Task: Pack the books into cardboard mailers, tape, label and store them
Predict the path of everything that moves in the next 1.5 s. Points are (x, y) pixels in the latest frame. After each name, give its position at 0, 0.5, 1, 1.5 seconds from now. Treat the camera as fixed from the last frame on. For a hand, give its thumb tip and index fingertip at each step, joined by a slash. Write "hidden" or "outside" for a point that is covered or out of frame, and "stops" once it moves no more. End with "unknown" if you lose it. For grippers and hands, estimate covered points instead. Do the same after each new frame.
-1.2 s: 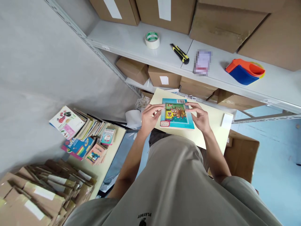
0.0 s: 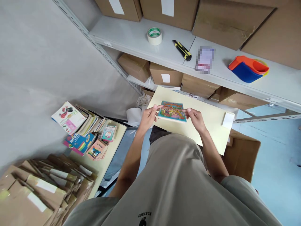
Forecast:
colorful blue children's book: (172, 112) (187, 106) (173, 115) (164, 99)
left hand: (161, 106)/(163, 110) (186, 120)/(189, 118) (166, 114)/(164, 115) (158, 106)/(159, 102)
right hand: (185, 110)/(182, 114) (180, 106)/(174, 107) (177, 118)/(179, 120) (167, 101)/(170, 103)

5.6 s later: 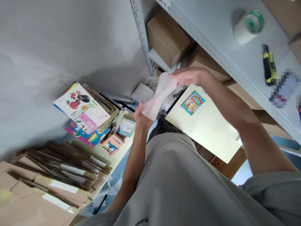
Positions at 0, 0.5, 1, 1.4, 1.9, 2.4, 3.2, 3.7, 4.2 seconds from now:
colorful blue children's book: (193, 103) (193, 103) (193, 103) (193, 103) (193, 103) (193, 103) (192, 102) (215, 100) (223, 136)
translucent white foam wrapping sheet: (159, 95) (207, 113) (232, 134) (231, 133) (209, 128) (205, 126) (205, 128) (203, 129) (207, 129)
right hand: (160, 77)/(167, 83) (232, 116)/(220, 109) (252, 159)/(241, 151) (248, 155)/(241, 151) (232, 136)/(229, 135) (227, 132)/(230, 129) (189, 112)/(187, 114) (187, 113)/(186, 115) (226, 137)/(217, 138)

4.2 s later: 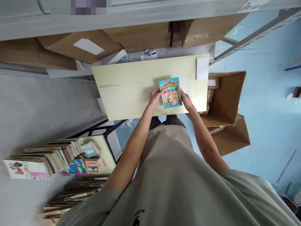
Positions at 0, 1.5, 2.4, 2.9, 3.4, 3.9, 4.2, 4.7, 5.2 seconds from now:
colorful blue children's book: (171, 93) (169, 87) (169, 88) (166, 89) (157, 92) (154, 94) (155, 92) (152, 95) (154, 94)
translucent white foam wrapping sheet: (148, 100) (145, 98) (143, 96) (137, 96) (132, 96) (132, 97) (132, 98) (132, 102) (126, 102)
left hand: (165, 87)/(162, 90) (168, 94)/(162, 89) (179, 98)/(170, 95) (169, 99)/(168, 97) (159, 105)/(161, 108) (156, 106)/(157, 110) (145, 104)/(146, 94) (142, 98)/(145, 93) (7, 2)/outside
right hand: (177, 90)/(175, 96) (168, 98)/(168, 97) (173, 83)/(175, 84) (167, 92)/(162, 82) unknown

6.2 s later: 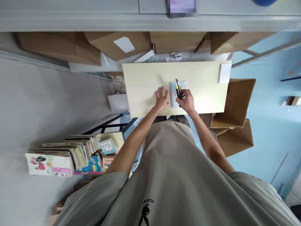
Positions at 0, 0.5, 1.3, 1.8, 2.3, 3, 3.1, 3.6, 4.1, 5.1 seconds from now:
yellow and black utility knife: (179, 91) (176, 95) (171, 89) (171, 89) (171, 91) (171, 94) (171, 97) (174, 111) (179, 93) outside
left hand: (169, 103)/(168, 91) (170, 101)/(169, 88) (169, 98)/(170, 85) (171, 99)/(170, 84) (172, 99)/(171, 84) (173, 98)/(171, 85) (173, 99)/(171, 85) (176, 99)/(171, 84) (168, 96)/(165, 83) (167, 83)/(166, 85)
right hand: (178, 98)/(179, 92) (174, 100)/(177, 91) (170, 92)/(173, 83) (169, 91)/(173, 84) (169, 89)/(172, 84) (172, 99)/(174, 88) (172, 102)/(173, 91) (177, 115)/(174, 109) (180, 101)/(180, 88) (161, 67)/(159, 60)

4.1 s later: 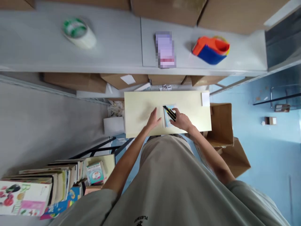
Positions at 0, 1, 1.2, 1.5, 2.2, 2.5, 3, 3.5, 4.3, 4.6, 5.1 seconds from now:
colorful blue children's book: (170, 116) (170, 116) (172, 114) (173, 113) (199, 107) (200, 107) (191, 102) (172, 111) (140, 105) (137, 104) (136, 104)
translucent white foam wrapping sheet: (169, 116) (169, 116) (173, 113) (175, 113) (209, 108) (211, 109) (198, 104) (174, 112) (138, 106) (136, 104) (135, 104)
yellow and black utility knife: (170, 114) (138, 47) stops
left hand: (162, 117)/(159, 106) (160, 106)/(159, 108) (167, 119)/(167, 117) (169, 121)/(167, 117) (186, 110)/(182, 113) (188, 106)/(182, 113) (186, 111)/(184, 113) (161, 113)/(158, 111) (147, 118)/(143, 108) (137, 111)/(137, 108) (133, 111)/(132, 106)
right hand: (171, 120)/(171, 109) (156, 95)/(154, 90) (176, 113)/(176, 111) (174, 114)/(177, 115) (201, 106)/(194, 106) (202, 105)/(195, 104) (189, 110)/(182, 107) (179, 109)/(175, 111) (138, 108)/(142, 112) (135, 110)/(135, 108) (134, 115)/(137, 111)

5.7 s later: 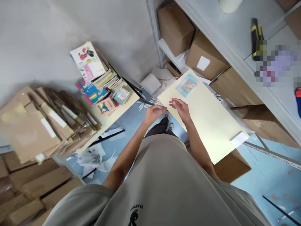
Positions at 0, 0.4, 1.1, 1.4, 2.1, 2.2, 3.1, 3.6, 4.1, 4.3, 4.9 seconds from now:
brown cardboard mailer box: (26, 129) (26, 129) (38, 128) (43, 126) (36, 94) (75, 99) (198, 113) (201, 118) (203, 118) stops
left hand: (166, 110)/(165, 111) (142, 125)/(144, 124) (44, 152)/(47, 154) (37, 152)/(46, 154) (23, 152)/(42, 149) (36, 148)/(54, 146) (171, 103)/(171, 103) (190, 106)/(193, 103) (197, 107)/(199, 99) (195, 108)/(197, 104) (195, 112)/(195, 105)
right hand: (173, 102)/(171, 100) (148, 121)/(148, 116) (48, 149)/(61, 138) (50, 147)/(63, 133) (73, 113)/(88, 92) (97, 112)/(113, 92) (208, 131)/(211, 131) (214, 132)/(212, 129) (220, 129)/(218, 124) (221, 128)/(224, 125) (219, 135)/(218, 126)

